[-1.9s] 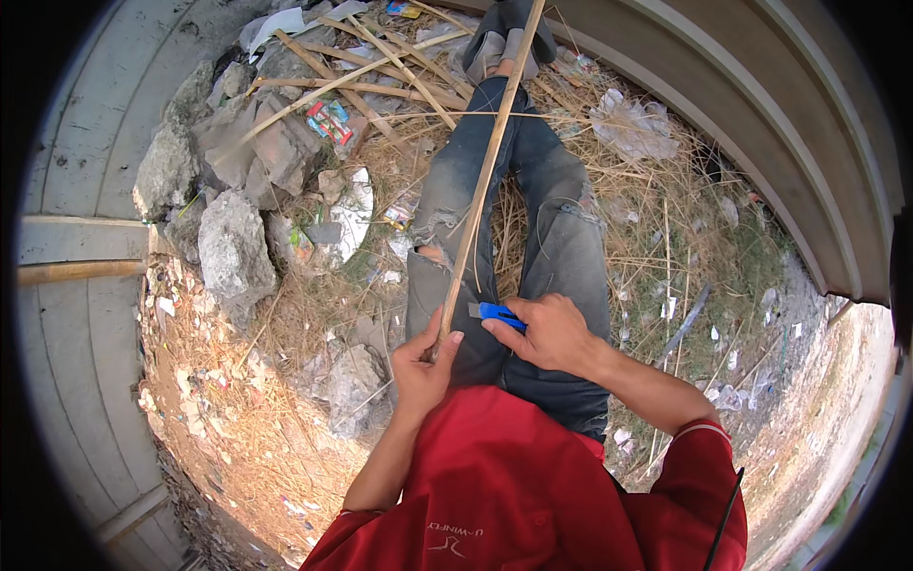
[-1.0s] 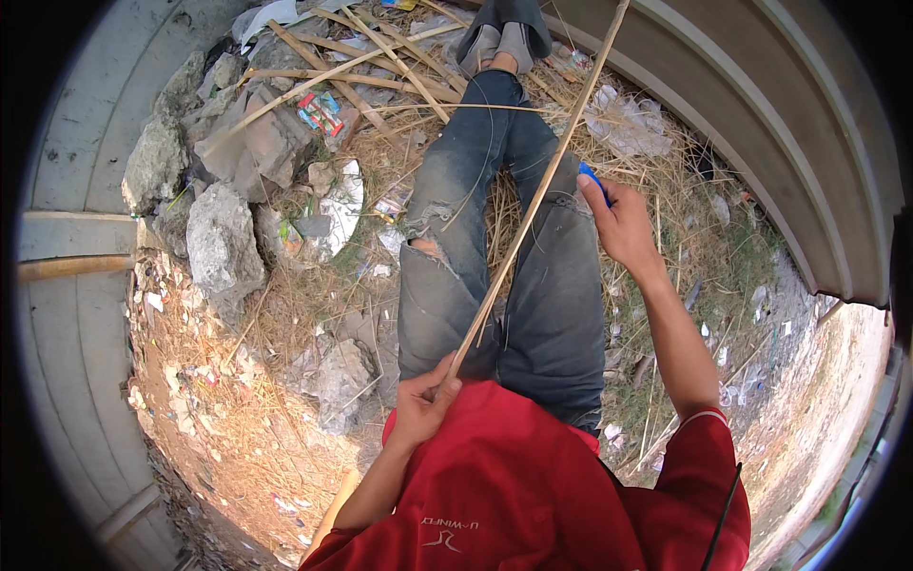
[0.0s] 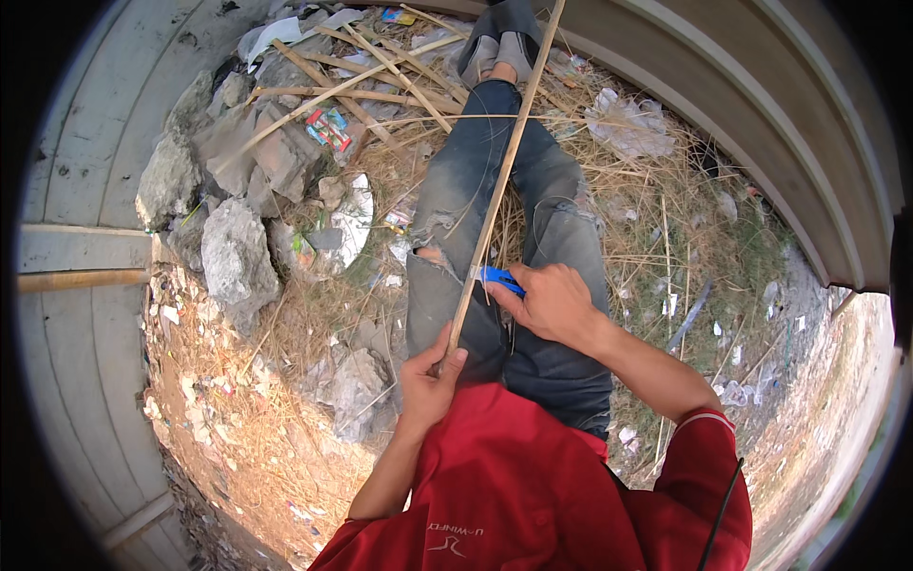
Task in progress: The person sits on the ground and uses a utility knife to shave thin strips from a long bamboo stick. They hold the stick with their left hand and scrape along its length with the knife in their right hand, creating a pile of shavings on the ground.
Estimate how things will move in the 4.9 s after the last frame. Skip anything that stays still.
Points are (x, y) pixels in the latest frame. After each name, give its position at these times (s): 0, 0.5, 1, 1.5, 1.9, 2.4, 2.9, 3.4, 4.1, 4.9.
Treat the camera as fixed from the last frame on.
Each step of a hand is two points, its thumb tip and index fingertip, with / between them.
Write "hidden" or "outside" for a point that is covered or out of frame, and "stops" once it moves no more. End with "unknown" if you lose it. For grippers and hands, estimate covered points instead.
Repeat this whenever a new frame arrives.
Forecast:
long bamboo stick: (505, 171) (549, 218) (514, 267) (386, 141) (268, 160) (374, 326) (446, 306) (449, 305) (443, 312) (445, 319)
blue utility knife: (504, 280) (629, 142) (606, 160) (564, 192) (517, 267) (538, 293) (568, 226) (535, 229) (591, 193) (495, 287)
left hand: (462, 350)/(450, 322) (426, 401)/(420, 377) (365, 430)/(364, 414) (438, 366)/(449, 332) (496, 289)/(482, 252) (451, 307)/(440, 290) (455, 310)/(452, 290) (458, 308)/(453, 288) (441, 318)/(450, 306) (442, 323)/(453, 320)
right hand: (493, 289)/(522, 290) (618, 136)/(629, 164) (753, 140)/(751, 162) (531, 202)/(531, 194) (492, 288)/(492, 264) (560, 290)/(539, 268) (552, 230)/(561, 211) (513, 247)/(538, 252) (574, 190)/(577, 208) (490, 286)/(517, 287)

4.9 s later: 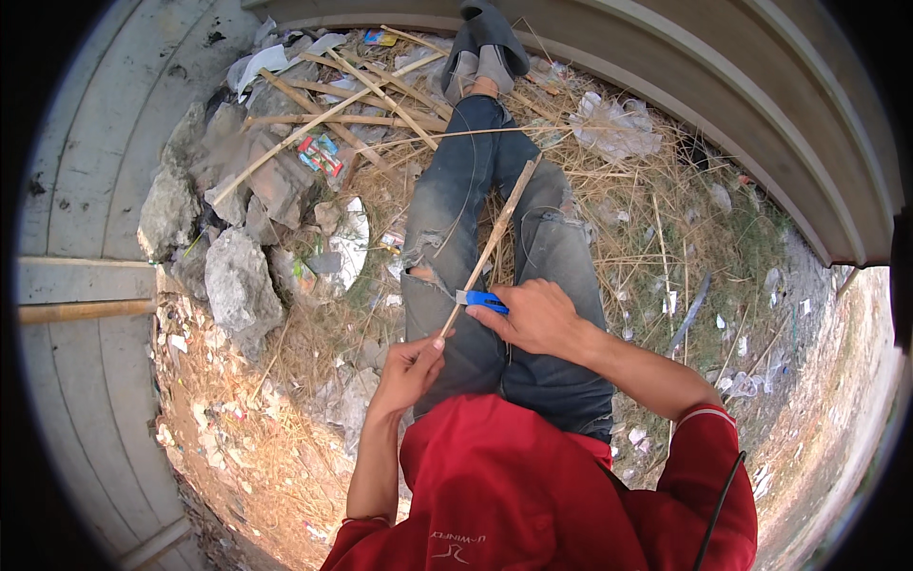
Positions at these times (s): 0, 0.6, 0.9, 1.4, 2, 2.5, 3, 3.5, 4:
long bamboo stick: (441, 335) (435, 337) (435, 339) (427, 332) (410, 341) (371, 278) (290, 267) (164, 395) (385, 301)
blue utility knife: (486, 301) (502, 251) (506, 247) (484, 277) (542, 199) (519, 171) (600, 154) (480, 266) (487, 242)
left hand: (438, 340)/(450, 336) (437, 339)/(447, 333) (439, 342)/(436, 330) (438, 338)/(429, 324) (415, 347)/(406, 330) (377, 296)/(362, 262) (298, 288)/(271, 259) unknown
right hand: (481, 301)/(509, 299) (488, 257)/(514, 266) (486, 266)/(517, 276) (472, 285)/(505, 288) (528, 198)/(552, 224) (467, 187)/(478, 162) (556, 146)/(552, 147) (446, 285)/(444, 280) (452, 221)/(448, 220)

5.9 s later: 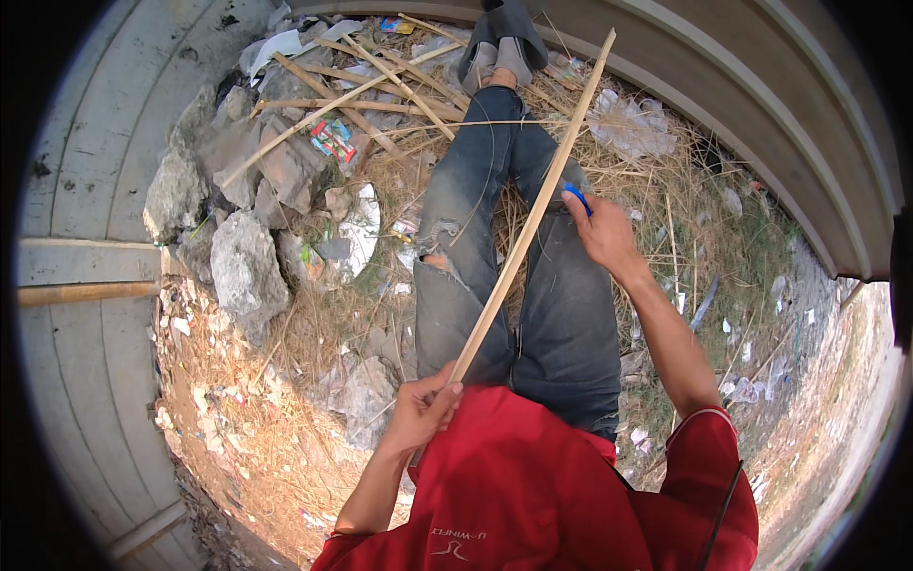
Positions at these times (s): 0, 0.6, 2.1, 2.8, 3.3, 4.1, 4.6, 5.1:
long bamboo stick: (525, 240) (489, 213) (524, 218) (513, 222) (543, 251) (530, 238) (495, 201) (514, 208)
blue utility knife: (576, 198) (488, 301) (565, 224) (540, 206) (640, 128) (729, 167) (559, 236) (653, 99)
left hand: (459, 385)/(462, 357) (456, 340)/(456, 312) (478, 350)/(479, 318) (469, 360)/(468, 329) (436, 404)/(441, 380) (418, 395)/(423, 374) (460, 321)/(468, 307) (442, 351)/(452, 342)
right hand: (559, 197)/(575, 217) (478, 312)/(508, 304) (549, 225)/(570, 244) (520, 221)/(547, 232) (631, 121)/(643, 149) (736, 130)/(731, 156) (545, 240)/(558, 249) (621, 84)/(643, 84)

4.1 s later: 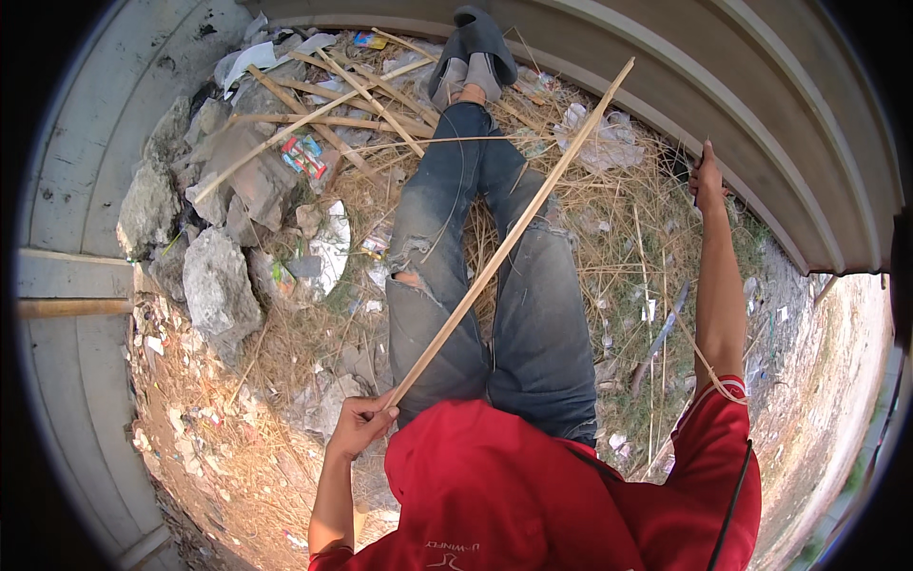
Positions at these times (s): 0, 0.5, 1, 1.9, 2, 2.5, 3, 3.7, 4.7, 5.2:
long bamboo stick: (502, 254) (467, 218) (486, 225) (499, 239) (495, 223) (476, 220) (487, 239) (478, 234) (467, 217) (471, 215)
blue utility knife: (699, 178) (530, 252) (625, 115) (659, 159) (620, 175) (474, 331) (545, 221) (501, 243) (498, 282) (464, 308)
left hand: (395, 412)/(399, 391) (435, 338)/(442, 324) (417, 368)/(427, 359) (411, 382)/(420, 367) (419, 373)/(426, 354) (448, 341)/(449, 319) (441, 378)/(441, 358) (438, 359)/(438, 344) (429, 334)/(425, 316) (434, 336)/(427, 316)
right hand: (706, 142)/(701, 168) (517, 256)/(530, 265) (593, 101)/(615, 100) (668, 125)/(655, 129) (627, 140)/(602, 152) (464, 342)/(486, 337) (533, 221)/(547, 237) (488, 249)/(513, 251) (490, 292)/(506, 289) (455, 319)/(476, 306)

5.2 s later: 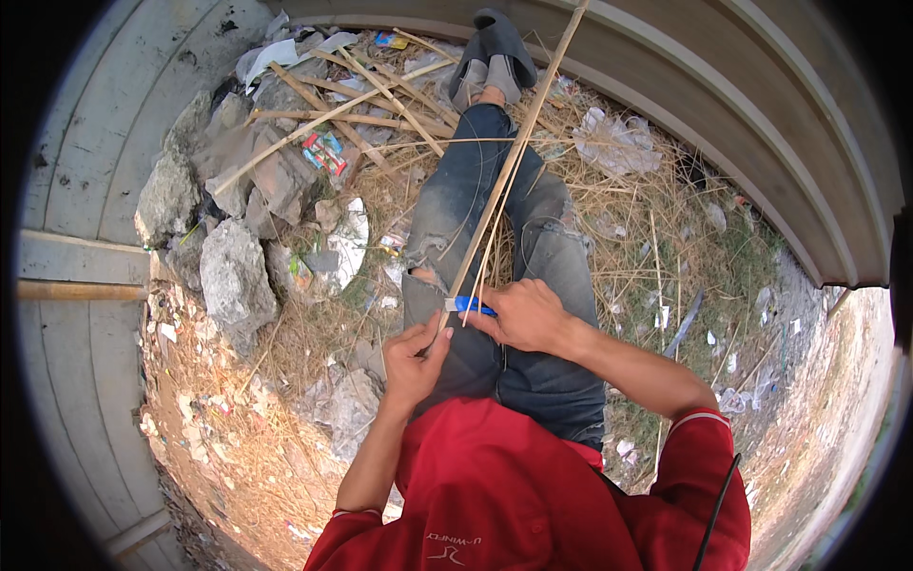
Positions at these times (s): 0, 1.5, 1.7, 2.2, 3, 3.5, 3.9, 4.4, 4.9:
long bamboo stick: (486, 214) (494, 227) (494, 229) (495, 275) (504, 285) (476, 286) (459, 285) (452, 327) (434, 325)
blue utility knife: (476, 305) (523, 217) (552, 168) (641, 132) (651, 197) (593, 192) (563, 213) (636, 150) (596, 182)
left hand: (446, 333)/(440, 313) (436, 353)/(434, 332) (428, 360)/(427, 340) (385, 411)/(383, 394) (365, 403)/(362, 391) (472, 315)/(460, 276) (468, 285)/(467, 272) (457, 330)/(460, 321) (434, 332)/(442, 325)
right hand: (468, 316)/(489, 304) (508, 231)/(534, 226) (538, 170)/(555, 178) (643, 122)/(647, 140) (665, 164)/(643, 170) (580, 158)/(572, 174) (547, 213)/(557, 224) (629, 143)/(634, 163) (589, 184)/(595, 205)

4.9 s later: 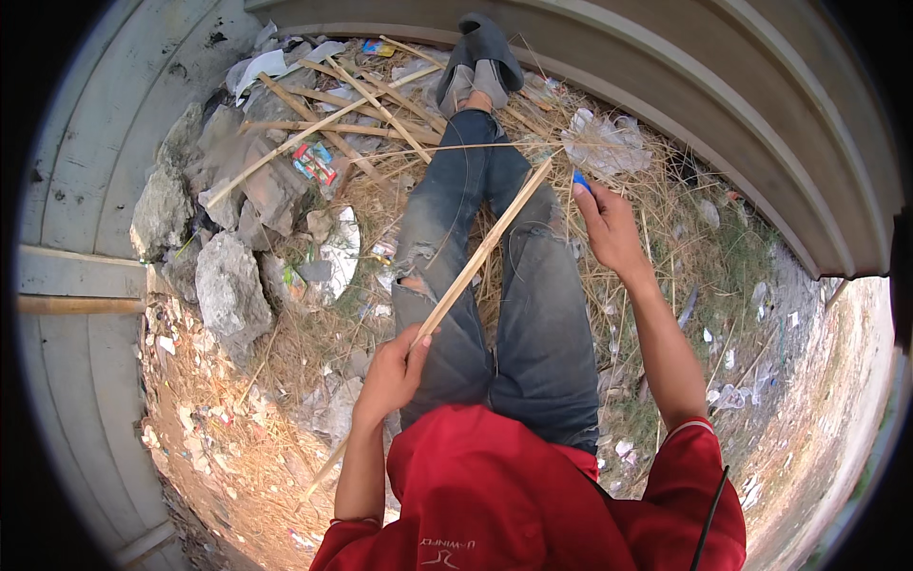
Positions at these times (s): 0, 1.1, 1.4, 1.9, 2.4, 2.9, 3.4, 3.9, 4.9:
long bamboo stick: (425, 333) (451, 352) (465, 357) (468, 369) (451, 350) (470, 332) (463, 163) (436, 173) (433, 197)
blue utility knife: (583, 186) (636, 281) (615, 247) (563, 249) (515, 308) (570, 289) (595, 11) (540, 105) (505, 133)
left hand: (426, 339)/(433, 332) (453, 371)/(459, 367) (465, 377)/(472, 375) (474, 372)/(476, 354) (454, 333)/(458, 299) (456, 337)/(459, 345) (463, 84)/(485, 122) (444, 114)/(468, 111) (436, 155)/(468, 152)
right hand: (576, 187)/(583, 209) (618, 268)/(613, 279) (595, 242)/(584, 238) (534, 247)/(528, 255) (472, 329)/(480, 319) (515, 294)/(526, 291) (536, 13)/(539, 6) (518, 111)/(535, 118) (484, 137)/(518, 153)

